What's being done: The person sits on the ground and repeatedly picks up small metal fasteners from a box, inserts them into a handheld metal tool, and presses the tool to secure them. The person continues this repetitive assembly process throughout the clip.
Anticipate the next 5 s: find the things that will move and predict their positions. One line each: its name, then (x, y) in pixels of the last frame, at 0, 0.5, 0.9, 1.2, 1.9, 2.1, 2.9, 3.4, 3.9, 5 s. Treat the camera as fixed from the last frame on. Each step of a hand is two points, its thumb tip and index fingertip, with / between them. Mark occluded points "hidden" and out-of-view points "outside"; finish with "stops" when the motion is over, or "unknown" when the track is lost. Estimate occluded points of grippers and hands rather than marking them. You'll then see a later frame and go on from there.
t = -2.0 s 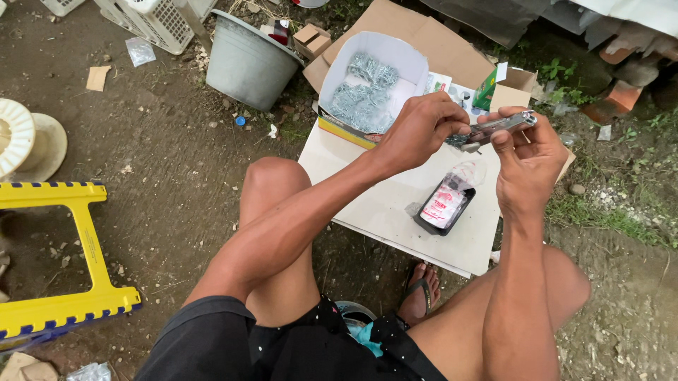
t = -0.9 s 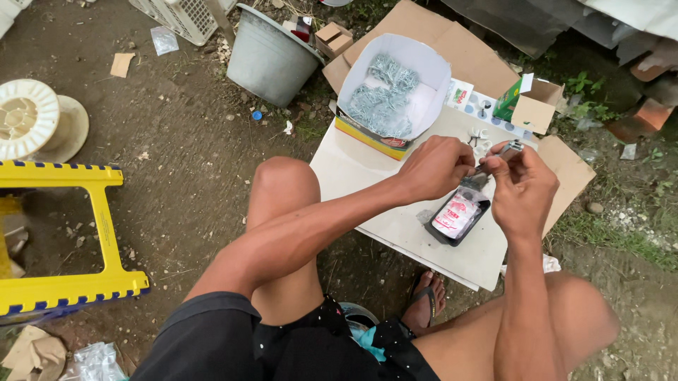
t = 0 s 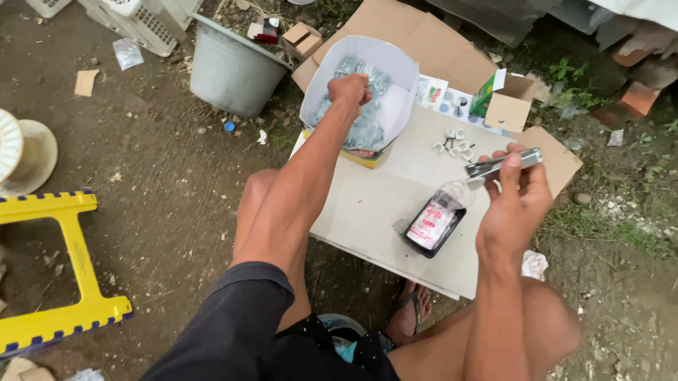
silver metal stapler: (504, 164) (499, 154) (499, 153) (499, 155) (531, 176) (529, 179) (495, 185) (453, 185) (481, 181) (499, 176)
small clear bag of nails: hidden hidden hidden hidden hidden hidden hidden (414, 170) (432, 167) (437, 169)
left hand: (366, 80)/(364, 82) (357, 73)/(357, 79) (355, 66)/(346, 71) (373, 75)/(369, 69) (359, 109)/(371, 99) (363, 109)/(366, 107) (363, 97)/(368, 95) (428, 136)/(430, 147) (441, 157)/(444, 147) (441, 160)/(422, 151)
right hand: (516, 155)/(513, 147) (508, 144)/(504, 137) (507, 144)/(502, 139) (506, 146)/(503, 141) (520, 170)/(516, 170) (519, 173)/(513, 170) (462, 181)/(470, 179) (411, 181)/(428, 187) (442, 172)/(459, 157) (464, 156)/(474, 151)

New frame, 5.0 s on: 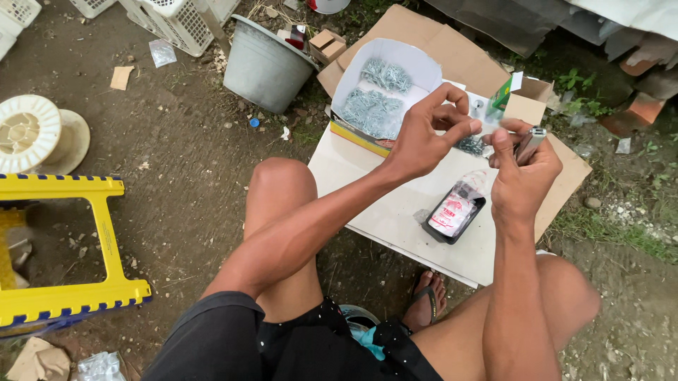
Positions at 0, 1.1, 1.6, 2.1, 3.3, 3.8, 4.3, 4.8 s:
silver metal stapler: (529, 145) (522, 146) (520, 147) (510, 149) (527, 145) (515, 146) (521, 146) (523, 147)
left hand: (480, 124)/(462, 117) (473, 119)/(481, 108) (470, 122)/(480, 110) (468, 119)/(477, 118) (467, 140)/(471, 124) (464, 127)/(469, 125) (468, 122)/(470, 123) (468, 129)/(472, 124)
right hand: (497, 127)/(504, 125) (492, 126)/(501, 120) (494, 128)/(499, 126) (487, 128)/(493, 127) (505, 134)/(499, 131) (483, 138)/(491, 132) (493, 131)/(492, 129) (499, 133)/(492, 128)

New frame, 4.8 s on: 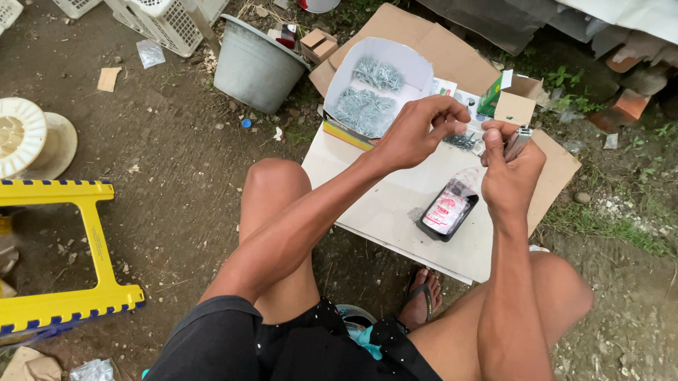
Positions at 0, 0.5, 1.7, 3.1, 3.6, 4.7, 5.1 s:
silver metal stapler: (516, 144) (509, 144) (505, 145) (502, 146) (533, 135) (498, 132) (487, 139)
small clear bag of nails: (462, 138) (461, 138) (460, 142) (464, 148) (456, 140) (458, 150) (455, 155)
left hand: (462, 127)/(465, 121) (460, 132)/(463, 126) (461, 128)/(459, 132) (464, 138)/(464, 135) (459, 126)/(456, 131) (464, 138)/(458, 141) (462, 147)/(460, 148)
right hand: (492, 130)/(485, 126) (475, 138)/(481, 133) (473, 137)/(477, 133) (473, 139)/(475, 138) (530, 134)/(526, 113) (481, 133)/(489, 132) (476, 133)/(480, 142)

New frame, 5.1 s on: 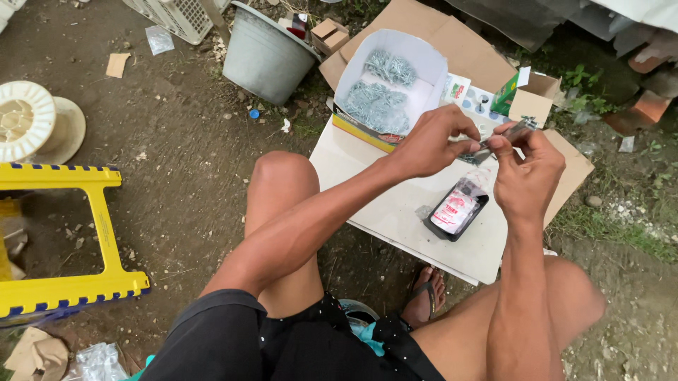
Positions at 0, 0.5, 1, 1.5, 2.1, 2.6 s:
silver metal stapler: (504, 139) (486, 141) (561, 130) (545, 121) (541, 125) (560, 128)
left hand: (477, 146)/(475, 147) (463, 155)/(459, 159) (415, 72)/(413, 73) (413, 76)/(405, 80) (410, 76)/(404, 81) (397, 78)/(392, 72)
right hand: (494, 133)/(497, 142) (471, 142)/(479, 137) (560, 117)/(555, 118) (540, 113)/(539, 112) (534, 115)/(537, 114) (557, 117)/(554, 117)

